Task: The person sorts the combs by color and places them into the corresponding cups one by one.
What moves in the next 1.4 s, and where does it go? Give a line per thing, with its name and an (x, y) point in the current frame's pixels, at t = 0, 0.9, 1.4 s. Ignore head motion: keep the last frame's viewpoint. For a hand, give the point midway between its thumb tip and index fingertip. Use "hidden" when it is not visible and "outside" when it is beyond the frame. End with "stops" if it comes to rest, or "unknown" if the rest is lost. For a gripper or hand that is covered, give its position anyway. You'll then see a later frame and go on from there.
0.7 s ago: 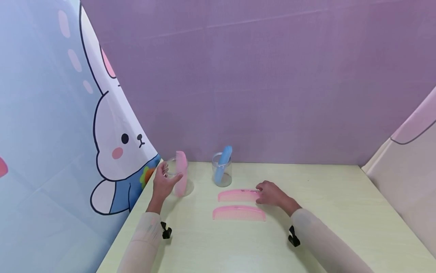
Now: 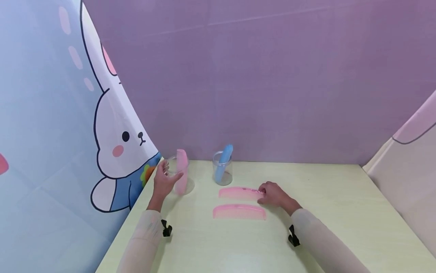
right hand: (258, 197) (256, 196) (252, 189)

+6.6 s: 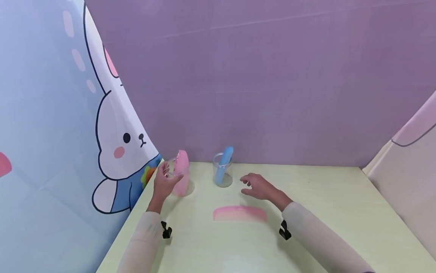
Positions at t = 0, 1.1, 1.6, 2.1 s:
right hand: (240, 187) (251, 206) (254, 214) (256, 217)

